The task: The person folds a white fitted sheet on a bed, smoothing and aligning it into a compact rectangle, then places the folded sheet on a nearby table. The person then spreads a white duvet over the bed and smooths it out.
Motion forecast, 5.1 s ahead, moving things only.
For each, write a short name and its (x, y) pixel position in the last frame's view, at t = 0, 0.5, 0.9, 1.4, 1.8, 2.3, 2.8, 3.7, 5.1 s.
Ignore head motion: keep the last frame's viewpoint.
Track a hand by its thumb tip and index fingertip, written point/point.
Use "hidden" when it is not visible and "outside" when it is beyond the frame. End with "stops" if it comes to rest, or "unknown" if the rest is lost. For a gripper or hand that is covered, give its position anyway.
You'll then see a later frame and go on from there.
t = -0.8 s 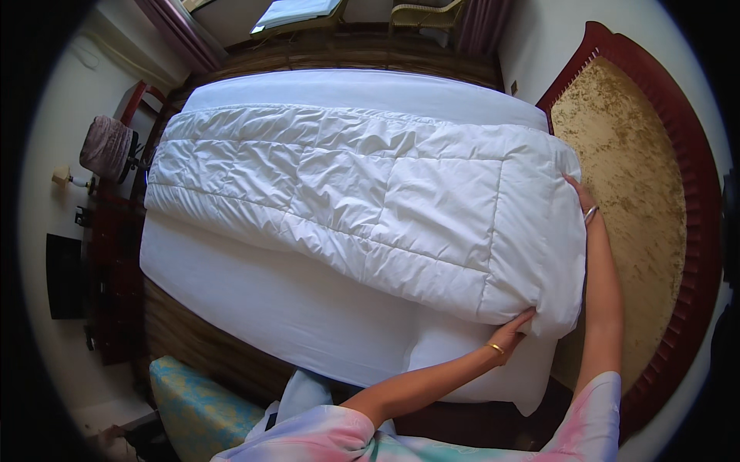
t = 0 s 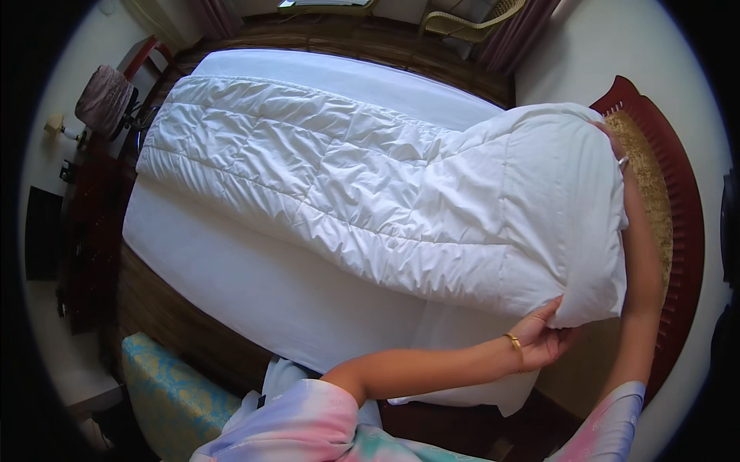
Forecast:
white quilted duvet: (382, 191) (336, 153) (332, 166) (330, 171) (324, 169) stops
left hand: (573, 307)/(585, 313) (293, 237)/(305, 233) (283, 219)/(280, 212) (283, 221)/(280, 206) (283, 210)/(285, 187) (280, 216)/(275, 211) (281, 206)/(282, 205) (259, 196)/(258, 195) (313, 243)/(318, 241)
right hand: (615, 127)/(606, 129) (344, 108)/(370, 85) (331, 126)/(350, 103) (337, 105)/(335, 103) (344, 88)/(343, 90) (313, 117)/(311, 117) (349, 86)/(352, 84) (318, 97)/(311, 78) (383, 265)/(390, 269)

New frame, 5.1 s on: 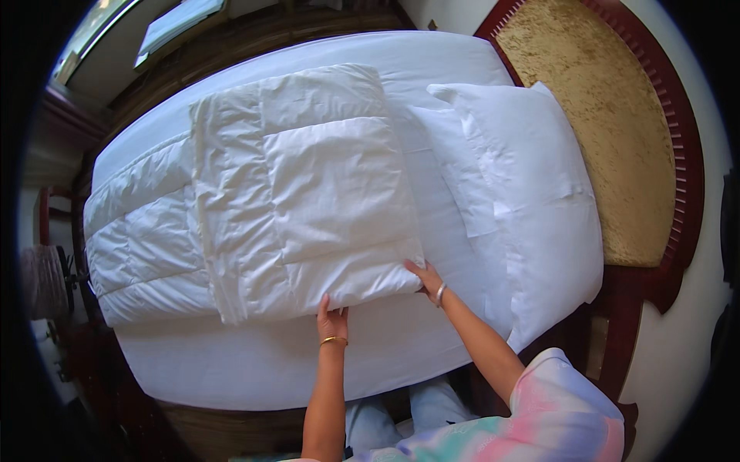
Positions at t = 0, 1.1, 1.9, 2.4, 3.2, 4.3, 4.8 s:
white quilted duvet: (266, 208) (194, 207) stops
left hand: (330, 296)/(329, 289) (288, 440)/(288, 436) outside/(222, 461) (195, 451)/(196, 449) (131, 399)/(130, 396) (78, 284)/(79, 281) (93, 236)/(96, 214)
right hand: (412, 265)/(414, 261) (425, 374)/(426, 372) (303, 421)/(304, 417) (247, 416)/(249, 414) (156, 372)/(160, 372) (116, 343)/(119, 341) (113, 334)/(123, 339)

